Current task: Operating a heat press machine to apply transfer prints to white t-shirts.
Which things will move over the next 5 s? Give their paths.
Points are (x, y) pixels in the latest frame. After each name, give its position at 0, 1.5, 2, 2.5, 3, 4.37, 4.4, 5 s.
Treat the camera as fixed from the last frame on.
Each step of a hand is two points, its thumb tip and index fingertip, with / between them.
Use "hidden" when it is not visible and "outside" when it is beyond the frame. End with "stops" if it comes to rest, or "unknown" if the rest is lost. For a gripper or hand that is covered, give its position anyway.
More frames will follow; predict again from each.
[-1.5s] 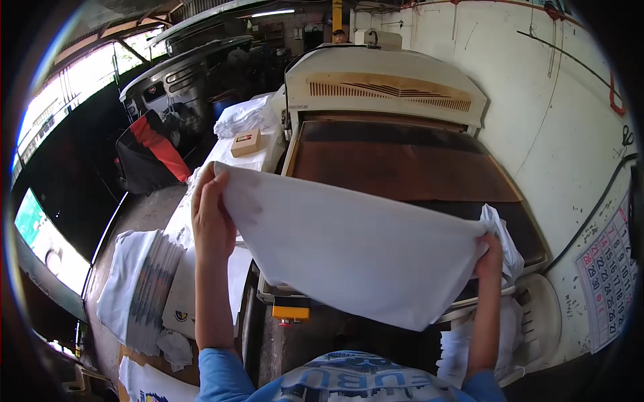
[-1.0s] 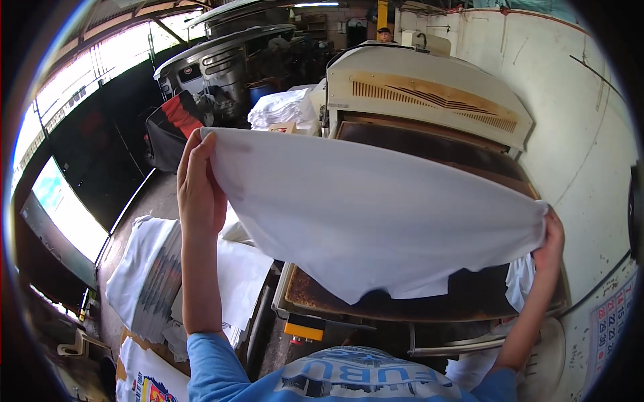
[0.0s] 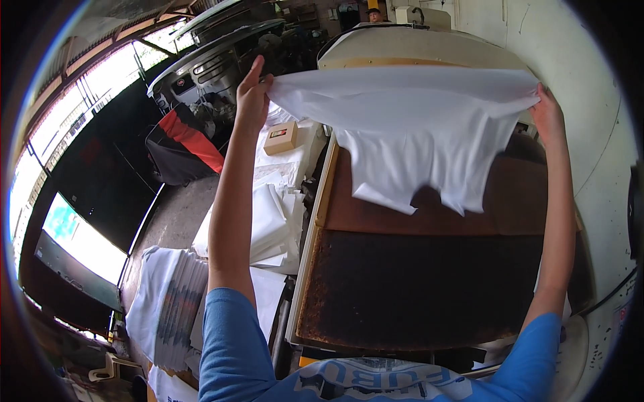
white shirt panel: (413, 131) (412, 156) (404, 194) (410, 217) (420, 218) stops
white shirt panel: (540, 286) (540, 286) (540, 286) (540, 286) (540, 286) (543, 295) (543, 296) (557, 296)
left hand: (268, 75)/(258, 57) (324, 159)/(326, 162) (334, 231)/(330, 224) (327, 259)/(325, 254) (306, 290)/(304, 282) (541, 315)/(538, 321) (542, 316)/(539, 322) (576, 255)/(579, 254)
right hand: (540, 84)/(530, 78) (497, 157)/(494, 157) (482, 237)/(486, 241) (497, 261)/(501, 267) (513, 286)/(518, 286) (553, 352)/(554, 351) (554, 348)/(555, 346) (599, 302)/(598, 296)

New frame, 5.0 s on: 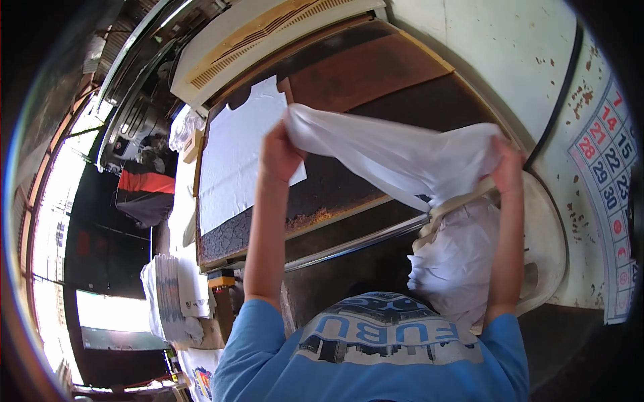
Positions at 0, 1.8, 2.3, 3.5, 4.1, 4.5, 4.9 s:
white shirt panel: (402, 156) (338, 108) (317, 15) (366, 89) (366, 98) (356, 97) (356, 97)
left hand: (283, 116)/(298, 110) (175, 101)/(180, 90) (219, 41)/(207, 34) (322, 153)/(324, 152) (322, 165)/(320, 162) (291, 223)/(289, 218) (250, 327)/(249, 323)
right hand: (498, 138)/(491, 132) outside outside (455, 90)/(458, 93) (467, 101)/(472, 101) (438, 119)/(438, 112) (304, 190)/(301, 187)

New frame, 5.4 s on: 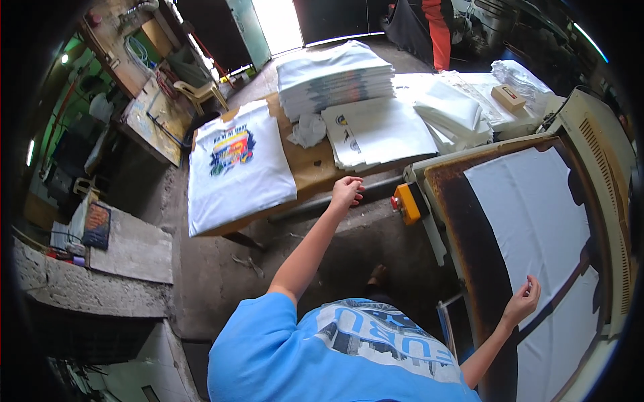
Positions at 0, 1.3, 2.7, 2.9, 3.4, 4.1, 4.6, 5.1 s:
printed transfer sheet: (377, 131) (413, 122) (547, 210) stops
printed transfer sheet: hidden (339, 143) (339, 143) (339, 143) (339, 143) (339, 143) (377, 128) (427, 98)
left hand: (358, 182)/(362, 181) (380, 92)/(390, 92) (516, 186)/(512, 185) (517, 187)/(512, 184) (517, 182)/(513, 178) (468, 145)/(469, 141) (385, 168)/(381, 155) (410, 117)/(415, 115)
right hand: (530, 281)/(532, 275) (464, 134)/(457, 134) (549, 262)/(552, 262) (550, 261)/(553, 261) (549, 269)/(553, 268) (544, 285)/(550, 277) (518, 229)/(520, 221) (470, 170)/(464, 173)

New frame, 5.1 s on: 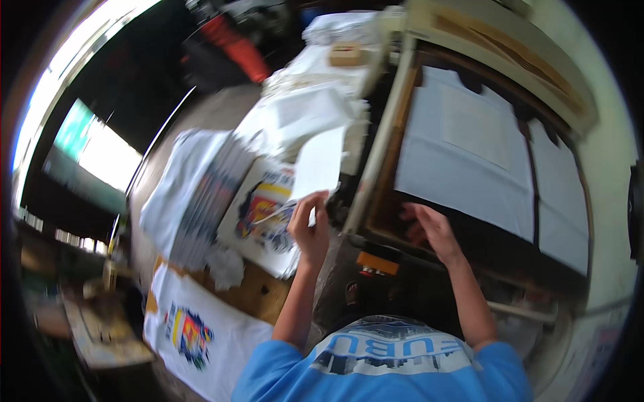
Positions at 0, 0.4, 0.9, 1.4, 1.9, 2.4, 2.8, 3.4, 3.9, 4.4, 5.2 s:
printed transfer sheet: (317, 169) (472, 220) (541, 278) (587, 240) (574, 192) (559, 188) (558, 184) stops
left hand: (318, 205)/(321, 198) (479, 307)/(485, 301) (543, 365)/(549, 357) (572, 285)/(576, 283) (560, 212)/(561, 208) (542, 200)/(544, 195) (542, 194)/(542, 190) (546, 203)/(543, 193) (547, 203)/(546, 190) (522, 286)/(527, 281) (495, 296)/(499, 291)
right hand: (421, 210)/(409, 206) (506, 261)/(505, 235) (544, 309)/(540, 301) (602, 272)/(602, 266) (583, 230)/(583, 232) (575, 225)/(575, 223) (575, 220)/(575, 217) (573, 227)/(572, 219) (575, 227)/(576, 217) (558, 285)/(558, 281) (530, 305)/(528, 305)

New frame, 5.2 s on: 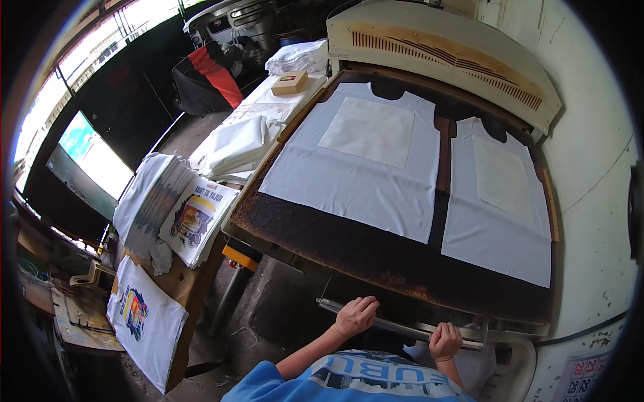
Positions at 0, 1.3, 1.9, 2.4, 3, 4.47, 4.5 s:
dark sliding heat press tray with metal handle: (433, 196) (441, 150) (436, 122) (419, 106) (401, 96) (396, 83) (396, 84)
left hand: (372, 309)/(376, 304) (332, 209)/(332, 201) (313, 207)/(312, 214) (313, 210)/(313, 216) (308, 215)/(310, 226) (305, 223)/(307, 233) (305, 222)/(307, 233)
right hand: (441, 328)/(441, 329) (438, 189)/(437, 188) (430, 152)/(434, 160) (433, 128)/(437, 133) (428, 109)/(433, 113) (426, 96)/(432, 96) (427, 96)/(432, 97)

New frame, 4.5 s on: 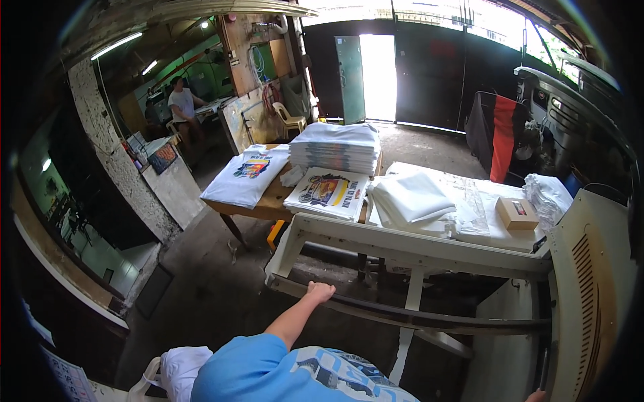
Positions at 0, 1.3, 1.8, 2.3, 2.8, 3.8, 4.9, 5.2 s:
dark sliding heat press tray with metal handle: (551, 337) (523, 364) hidden hidden hidden hidden hidden hidden
left hand: (331, 288)/(326, 293) (256, 285)/(257, 282) (250, 380)/(251, 382) (249, 360)/(252, 361) (212, 316)/(214, 318) (227, 248)/(229, 245) (251, 210)/(252, 210) (241, 258)/(245, 259)
right hand: (542, 385)/(544, 392) (343, 298)/(352, 296) (355, 295)/(360, 296) (352, 263)/(362, 261) (338, 226)/(348, 236) (348, 240)/(353, 248) (322, 223)/(329, 235) (327, 228)/(336, 241)

